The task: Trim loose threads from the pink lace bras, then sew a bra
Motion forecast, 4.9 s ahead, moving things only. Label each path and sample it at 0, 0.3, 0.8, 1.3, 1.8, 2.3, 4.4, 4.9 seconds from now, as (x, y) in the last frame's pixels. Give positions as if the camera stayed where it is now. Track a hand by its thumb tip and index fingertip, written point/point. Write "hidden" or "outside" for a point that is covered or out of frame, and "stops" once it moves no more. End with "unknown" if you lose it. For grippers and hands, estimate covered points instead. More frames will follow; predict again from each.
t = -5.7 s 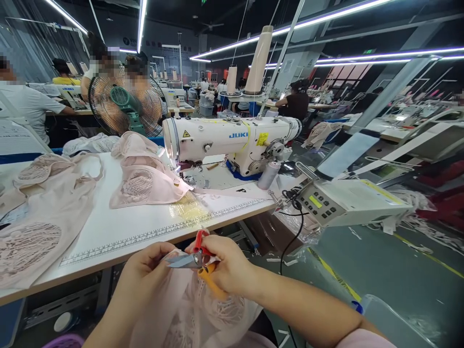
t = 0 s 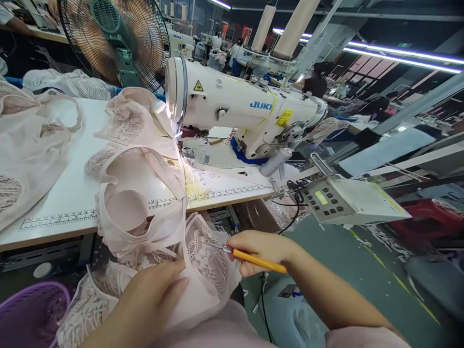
orange and red handled scissors: (238, 253) (220, 251) (217, 246) (206, 274) (215, 275) (224, 257) (204, 244) (213, 234)
pink lace bra: (199, 276) (199, 280) (199, 281) (182, 296) (182, 306) (192, 290) (186, 281) (197, 280)
left hand: (186, 278)/(192, 283) (185, 278)/(192, 282) (180, 277)/(185, 285) (159, 272)/(173, 251) (158, 273)/(155, 272) (166, 258)/(153, 219) unknown
right hand: (237, 282)/(239, 266) (226, 289)/(232, 258) (222, 275)/(233, 245) (192, 307)/(197, 276) (198, 291)/(217, 274) (210, 260)/(220, 256) (197, 256)/(210, 249) (200, 254)/(203, 245)

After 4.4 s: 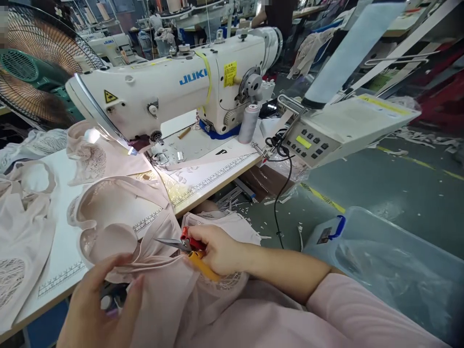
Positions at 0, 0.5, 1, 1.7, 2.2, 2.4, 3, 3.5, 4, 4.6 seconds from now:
orange and red handled scissors: (190, 250) (194, 238) (172, 266) (180, 272) (203, 263) (212, 237) (232, 240) (233, 240) (234, 241) (210, 237)
pink lace bra: (178, 295) (184, 293) (164, 318) (161, 317) (174, 301) (198, 281) (216, 268) (217, 270) (217, 271) (211, 273)
right hand: (186, 265)/(196, 253) (180, 266)/(188, 252) (170, 293)/(180, 272) (160, 300)/(182, 275) (187, 284)/(202, 269) (202, 265)/(211, 252) (246, 279)/(244, 249) (245, 276)/(249, 241) (234, 263)/(248, 242) (204, 258)/(222, 240)

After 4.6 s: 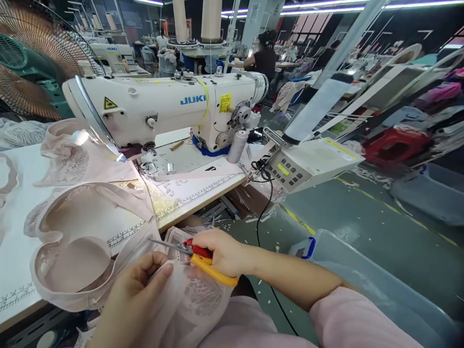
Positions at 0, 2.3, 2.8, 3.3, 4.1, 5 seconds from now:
orange and red handled scissors: (194, 256) (131, 213) (150, 221) (185, 277) (183, 241) (169, 241)
pink lace bra: (190, 298) (184, 277) hidden hidden hidden hidden
pink lace bra: (87, 244) (85, 258) (95, 337) (151, 333) (168, 308) (156, 316)
left hand: (172, 262)/(170, 270) (35, 217)/(39, 210) unknown
right hand: (186, 280)/(206, 260) (143, 226)/(142, 215) (131, 277)/(153, 237) (171, 311)/(181, 291) (181, 264)/(196, 244) (169, 268)/(185, 239)

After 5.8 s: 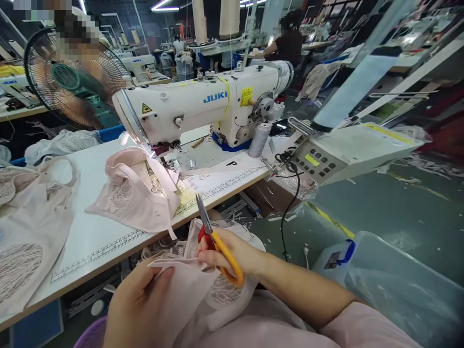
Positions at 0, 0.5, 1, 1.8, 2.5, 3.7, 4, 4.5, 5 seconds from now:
orange and red handled scissors: (212, 238) (202, 244) (223, 250) (223, 250) (222, 253) (221, 228) (222, 235) (238, 239) (238, 238)
pink lace bra: (199, 290) (199, 289) (199, 288) (202, 275) (207, 280) (215, 268) (213, 269) (213, 272) (213, 274)
right hand: (198, 266)/(207, 257) (209, 266)/(207, 252) (207, 271)/(217, 255) (209, 252)/(218, 250) (207, 276)/(215, 256) (209, 245)/(223, 234) (214, 248)/(227, 243) (239, 274)/(245, 252) (236, 273)/(249, 248)

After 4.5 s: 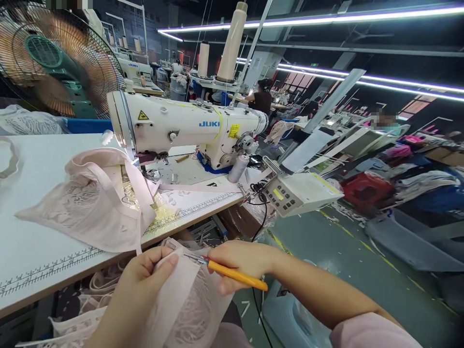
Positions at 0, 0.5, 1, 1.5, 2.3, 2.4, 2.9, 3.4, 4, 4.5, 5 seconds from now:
orange and red handled scissors: (214, 265) (214, 264) (214, 263) (215, 252) (215, 276) stops
left hand: (183, 254)/(179, 267) (179, 251)/(176, 268) (180, 253)/(178, 267) (176, 253)/(173, 261) (178, 260)/(171, 262) (178, 259)/(171, 264) (175, 255)/(167, 263) (180, 257)/(168, 262) (178, 254)/(169, 260) (180, 255)/(172, 259) (177, 255)/(166, 259)
right hand: (213, 306)/(219, 280) (210, 305)/(223, 274) (210, 287)/(226, 272) (203, 274)/(225, 261) (212, 322)/(226, 285) (213, 323)/(227, 285) (210, 315)/(225, 286) (214, 322)/(229, 285) (213, 315)/(229, 287) (214, 315)/(227, 282) (211, 316)/(226, 281)

